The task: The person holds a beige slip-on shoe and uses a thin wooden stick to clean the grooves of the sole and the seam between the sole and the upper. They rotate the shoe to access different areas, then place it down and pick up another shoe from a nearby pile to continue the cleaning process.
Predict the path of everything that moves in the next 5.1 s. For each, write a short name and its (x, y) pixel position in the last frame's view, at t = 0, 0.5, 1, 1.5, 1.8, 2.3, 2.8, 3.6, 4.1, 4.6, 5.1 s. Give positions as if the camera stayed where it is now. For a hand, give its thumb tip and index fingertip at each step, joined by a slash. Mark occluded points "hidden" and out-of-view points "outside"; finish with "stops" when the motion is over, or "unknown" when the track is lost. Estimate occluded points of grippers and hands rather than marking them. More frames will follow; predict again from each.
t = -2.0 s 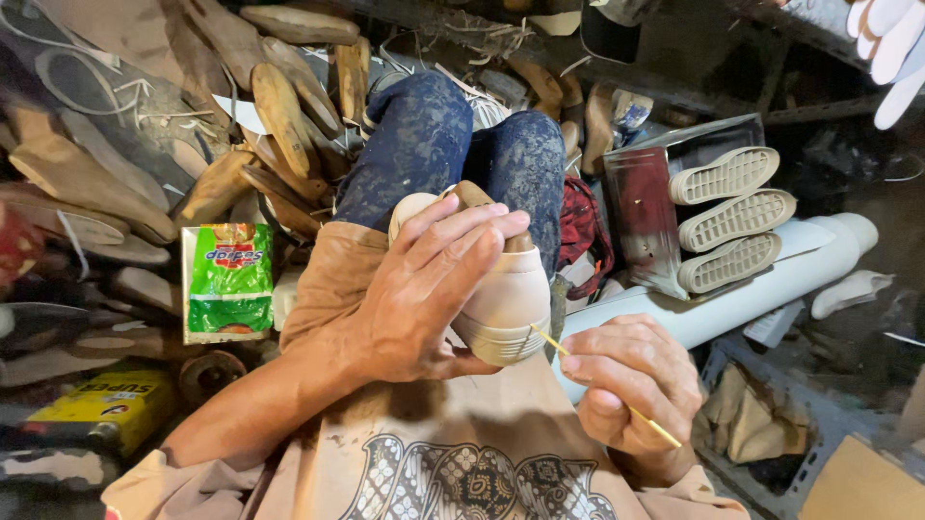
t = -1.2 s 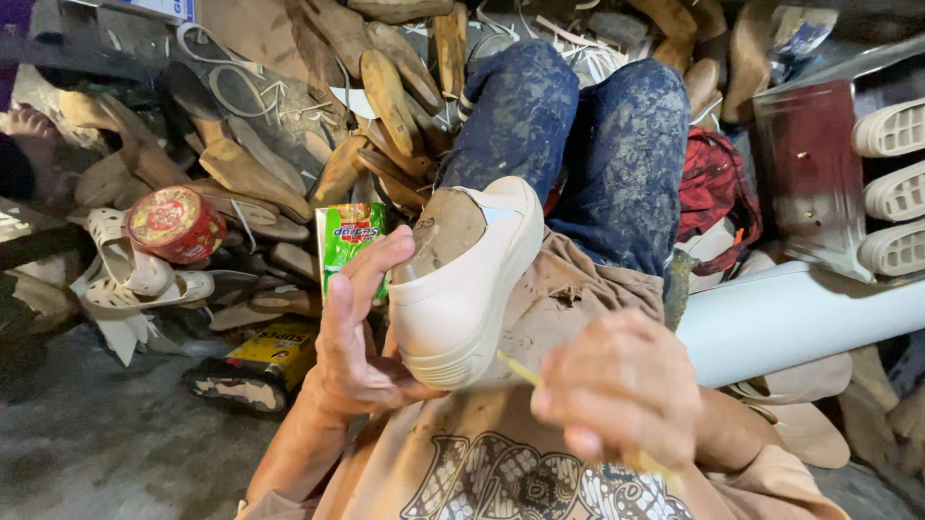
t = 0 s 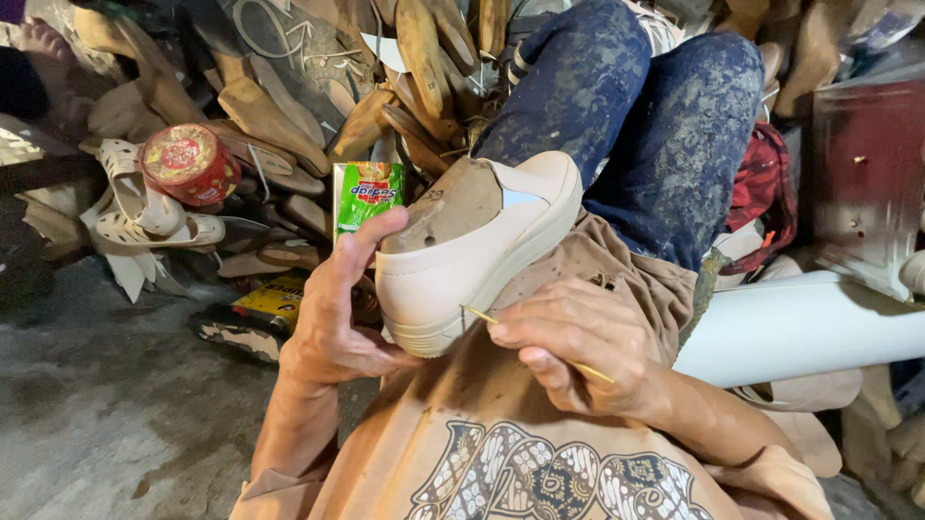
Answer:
beige slip-on shoe upper on a wooden last: (474, 243) (465, 239) (585, 176) (597, 164) (595, 162) (594, 166) (595, 165) (593, 178) (594, 184) (587, 195) (627, 197)
beige rubber sole: (503, 274) (492, 274) (600, 220) (614, 207) (611, 206) (611, 207) (609, 207) (607, 217) (602, 224) (597, 233) (640, 239)
thin yellow stick: (539, 345) (546, 297) (602, 486) (630, 268) (592, 241) (642, 233) (669, 237) (763, 225) (779, 222) (822, 347) (786, 357)
left hand: (441, 358)/(345, 255) (437, 352)/(329, 245) (499, 274)/(465, 146) (509, 255)/(483, 131) (502, 257)/(491, 137) (506, 254)/(486, 139) (520, 246)/(487, 145) (509, 252)/(487, 164) (504, 259)/(482, 178) (498, 248)/(480, 175) (536, 282)/(526, 186)
right hand: (536, 355)/(507, 333) (552, 303)/(523, 292) outside (621, 281)/(603, 257) (587, 253)/(573, 234) (637, 237)/(629, 227) (669, 239)/(655, 229) (768, 228)/(734, 220) (785, 223)/(747, 223) (791, 344)/(756, 314) (779, 405)/(747, 355)

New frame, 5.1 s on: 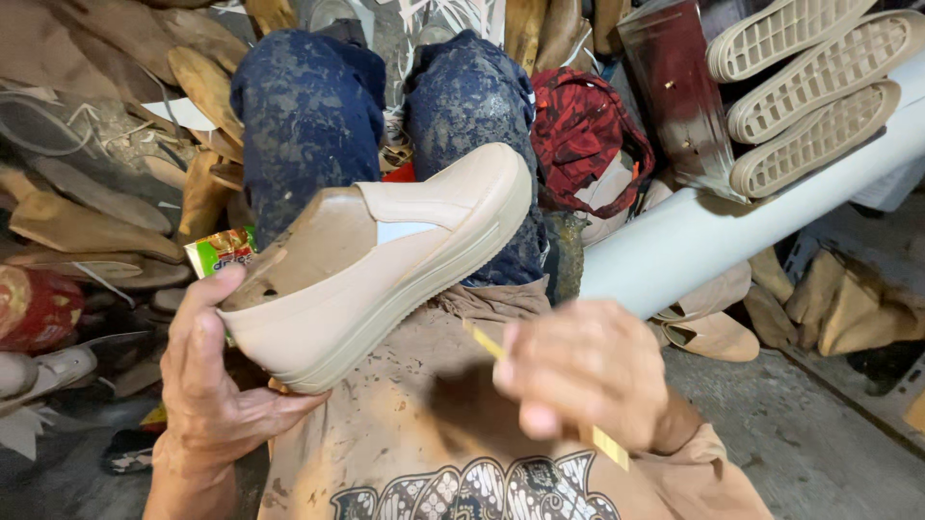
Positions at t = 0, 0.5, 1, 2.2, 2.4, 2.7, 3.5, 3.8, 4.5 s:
beige slip-on shoe upper on a wooden last: (379, 260) (396, 260) (387, 254) (376, 239) (378, 239) (377, 239) (441, 254) (418, 287) (412, 253)
beige rubber sole: (408, 298) (425, 304) (414, 291) (399, 281) (401, 282) (399, 283) (474, 342) (447, 384) (451, 345)
thin yellow stick: (546, 393) (529, 301) (586, 240) (596, 215) (597, 190) (600, 188) (556, 296) (584, 318) (571, 468)
left hand: (328, 373)/(206, 332) (355, 376)/(236, 346) (333, 364)/(228, 324) (312, 309)/(238, 255) (313, 307)/(241, 250) (311, 303)/(243, 242) (445, 337)/(385, 246) (448, 392)/(398, 322) (496, 356)/(461, 301)
right hand: (541, 454)/(516, 400) (534, 307)/(503, 293) (591, 240)/(558, 240) (601, 209)/(565, 218) (605, 190)/(570, 201) (603, 185)/(565, 202) (509, 356)/(538, 303) (516, 397)/(583, 311) (550, 502)/(542, 426)

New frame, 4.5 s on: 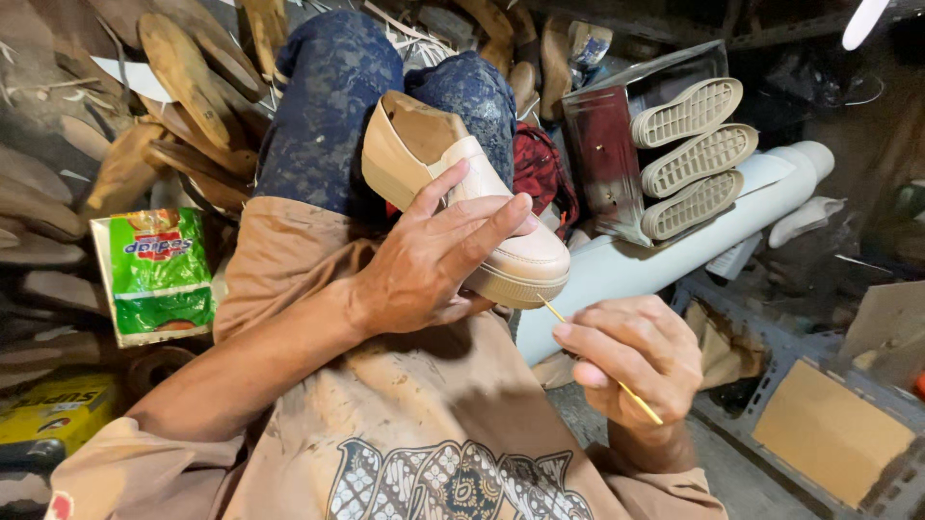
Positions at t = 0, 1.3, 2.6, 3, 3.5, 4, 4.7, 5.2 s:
beige slip-on shoe upper on a wooden last: (462, 188) (480, 194) (382, 176) (291, 277) (321, 233) (474, 226) (554, 199) (476, 157)
beige rubber sole: (484, 274) (494, 279) (440, 237) (353, 328) (377, 283) (454, 264) (343, 229) (382, 229)
thin yellow stick: (600, 360) (685, 247) hidden hidden hidden hidden hidden hidden
left hand: (508, 300)/(520, 216) (474, 301)/(478, 215) (323, 203)/(333, 217) (224, 291)/(210, 263) (230, 246)/(255, 245) (406, 169)/(432, 84) (209, 202)/(198, 114) (456, 324)/(384, 154)
right hand: (589, 382)/(567, 338) (673, 242)/(664, 234) (534, 182)/(536, 170) (502, 199)/(499, 203) (528, 195)/(530, 195) (539, 310)/(468, 252) (567, 229)/(530, 224) (515, 325)/(525, 234)

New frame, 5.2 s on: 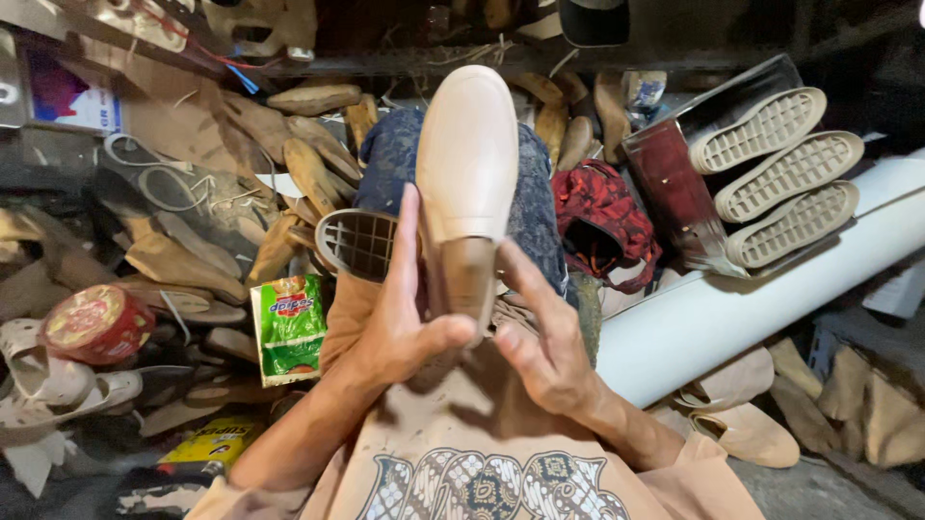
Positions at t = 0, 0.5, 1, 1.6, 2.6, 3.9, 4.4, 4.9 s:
beige slip-on shoe upper on a wooden last: (467, 195) (418, 239) (439, 281) (462, 300) (550, 242) outside hidden hidden
beige rubber sole: (369, 248) (369, 248) (369, 248) (369, 248) (369, 248) (391, 303) (249, 301) (316, 321)
left hand: (454, 327)/(404, 203) (371, 286)/(469, 241) (382, 330)/(466, 312) (437, 304)/(494, 326) (496, 312)/(485, 232) (363, 254)/(349, 211) (267, 281)/(245, 246) (302, 265)/(282, 225)
right hand: (517, 332)/(526, 254) (543, 272)/(533, 245) (533, 269)/(525, 240) (538, 268)/(556, 218) (557, 298)/(564, 264) outside unknown

